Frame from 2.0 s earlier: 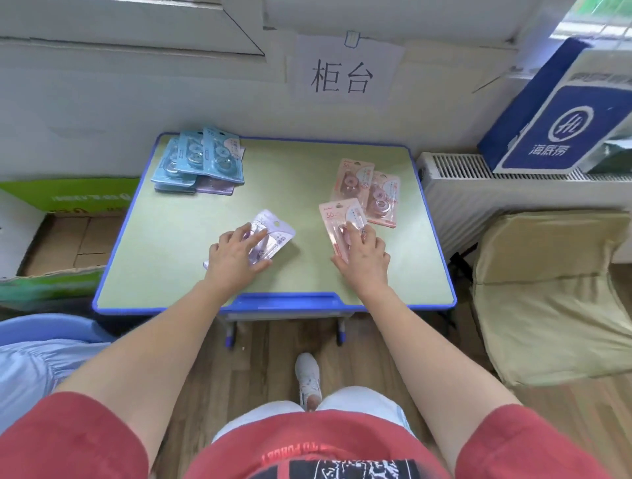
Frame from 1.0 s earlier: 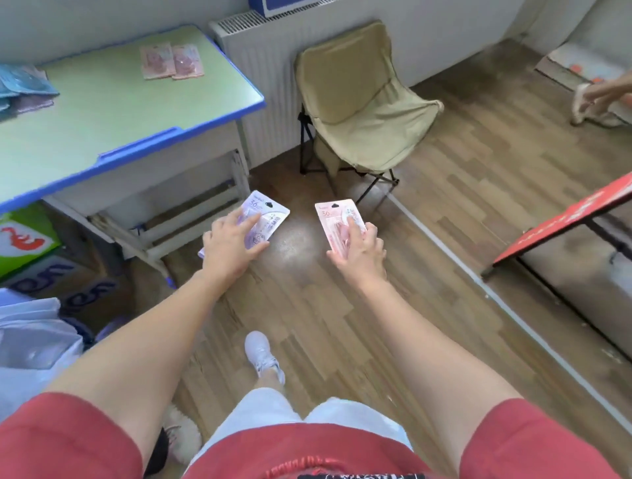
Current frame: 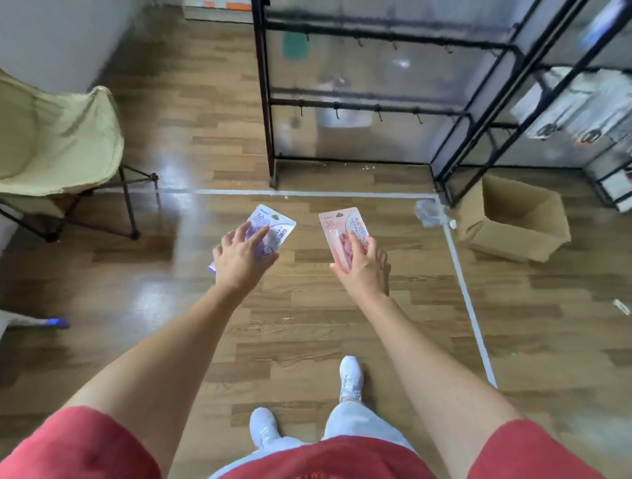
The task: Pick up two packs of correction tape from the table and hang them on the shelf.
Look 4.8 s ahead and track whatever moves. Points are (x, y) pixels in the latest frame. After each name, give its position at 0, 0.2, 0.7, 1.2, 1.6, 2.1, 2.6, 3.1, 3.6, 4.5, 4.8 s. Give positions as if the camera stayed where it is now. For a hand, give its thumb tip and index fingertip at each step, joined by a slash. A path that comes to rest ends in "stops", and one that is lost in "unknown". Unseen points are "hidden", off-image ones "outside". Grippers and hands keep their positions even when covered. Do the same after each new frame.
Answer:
purple correction tape pack: (255, 240) (331, 191) (384, 94) outside outside outside outside outside stops
pink correction tape pack: (348, 238) (401, 206) (461, 117) (440, 24) outside outside outside outside (452, 21) outside outside
left hand: (277, 251)/(266, 222) (351, 205)/(341, 178) (403, 106)/(393, 79) (388, 5)/outside outside outside outside outside (399, 10)/outside outside outside
right hand: (332, 261)/(354, 229) (386, 225)/(410, 197) (448, 135)/(471, 107) (428, 37)/(450, 10) (413, 13)/outside (403, 3)/outside (405, 3)/outside (413, 4)/outside (433, 43)/(456, 18) outside outside

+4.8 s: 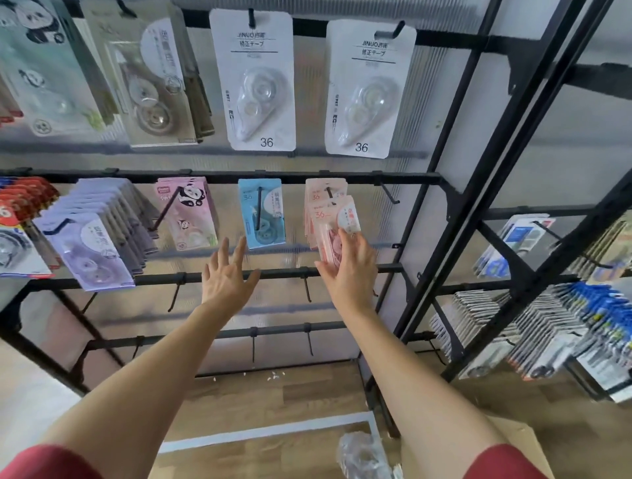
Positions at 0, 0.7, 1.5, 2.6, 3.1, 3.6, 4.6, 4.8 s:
pink correction tape pack: (337, 229) (327, 214) (327, 220) (327, 220) hidden hidden hidden hidden
left hand: (259, 266)/(240, 233) (241, 249)/(223, 217) (200, 299)/(186, 264) outside unknown
right hand: (316, 262)/(340, 232) (306, 238)/(327, 212) (293, 301)/(310, 267) outside unknown

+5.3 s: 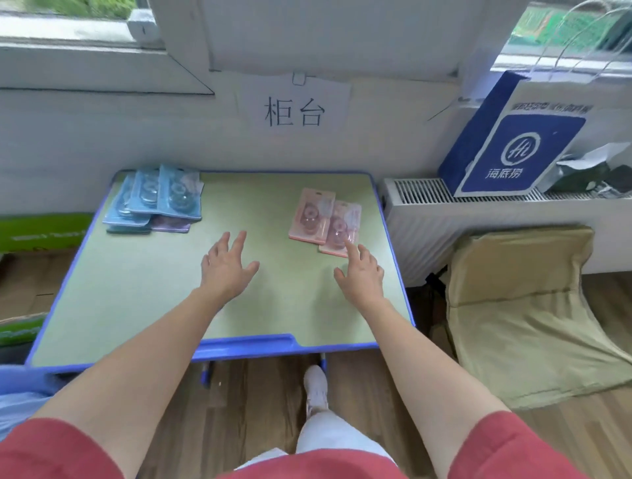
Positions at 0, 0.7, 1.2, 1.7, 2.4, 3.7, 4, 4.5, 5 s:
pink correction tape pack: (312, 215) (312, 215) (310, 217) (310, 221) (289, 250) outside hidden hidden hidden
pink correction tape pack: (341, 228) (359, 219) (366, 213) (367, 217) (373, 266) hidden hidden hidden hidden
left hand: (254, 257)/(239, 227) (308, 212)/(295, 188) (331, 220)/(314, 196) (329, 226)/(321, 205) (299, 270)/(298, 235) outside unknown
right hand: (338, 268)/(350, 240) (349, 235)/(350, 234) (352, 229)/(366, 208) (356, 232)/(368, 211) (355, 283)/(376, 264) unknown

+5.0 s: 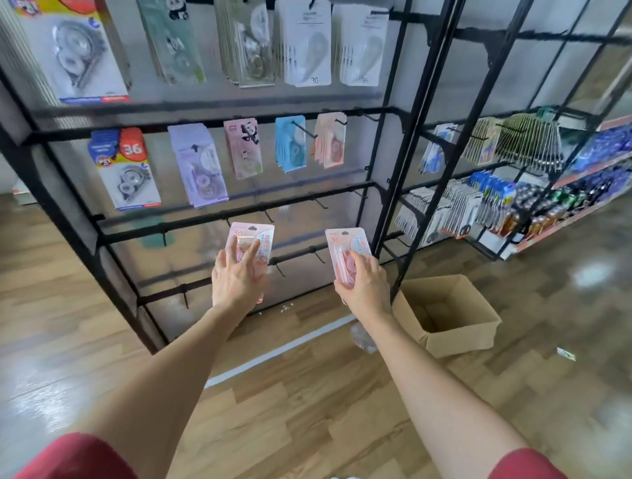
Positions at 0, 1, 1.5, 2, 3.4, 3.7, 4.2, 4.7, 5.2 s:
pink correction tape pack: (247, 257) (290, 172) (289, 159) (297, 162) (359, 149) (353, 146) (348, 147) (340, 144) (340, 140)
pink correction tape pack: (351, 258) (353, 146) (349, 135) (342, 131) (341, 121) hidden hidden hidden hidden
left hand: (263, 271)/(255, 237) (299, 188)/(291, 163) (298, 177)/(290, 153) (305, 178)/(297, 158) (345, 163)/(318, 152) (335, 163)/(309, 154) (326, 168)/(307, 154) (325, 172)/(306, 155) (320, 201)/(303, 182)
right hand: (337, 279)/(354, 250) (343, 172)/(354, 151) (337, 163)/(347, 142) (330, 157)/(336, 133) (358, 154)/(356, 143) (353, 148)/(348, 139) (348, 150)/(346, 143) (343, 148)/(349, 144) (343, 198)/(339, 177)

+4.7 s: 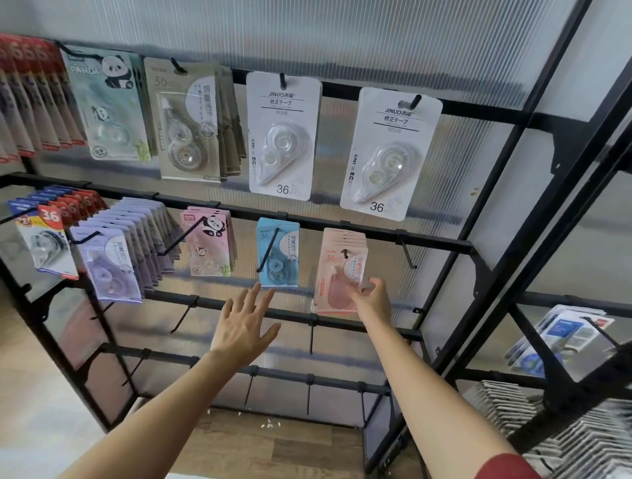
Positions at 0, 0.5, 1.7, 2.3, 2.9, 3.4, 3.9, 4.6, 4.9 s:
left hand: (282, 319)/(270, 281) (247, 365)/(239, 322) unknown
right hand: (345, 287)/(366, 280) (306, 367)/(320, 327) outside unknown

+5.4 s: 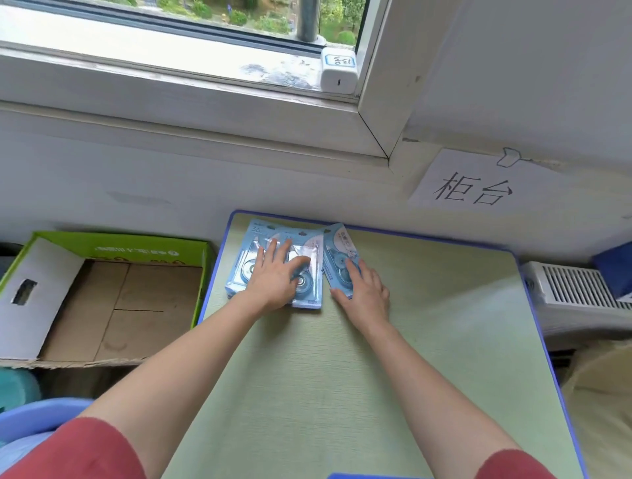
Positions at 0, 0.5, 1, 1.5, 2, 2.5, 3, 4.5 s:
blue correction tape pack: (343, 261) (355, 262) (361, 265) (382, 287) (432, 378) outside outside hidden
blue correction tape pack: (300, 270) (303, 269) (302, 267) (311, 279) (344, 364) outside outside hidden
left hand: (297, 271)/(309, 254) (324, 291)/(309, 249) (322, 287)/(312, 249) (329, 307)/(326, 265) (370, 409)/(361, 356) outside outside unknown
right hand: (334, 285)/(349, 256) (350, 283)/(366, 256) (350, 285)/(373, 260) (369, 310)/(394, 281) (420, 408)/(445, 368) outside outside unknown

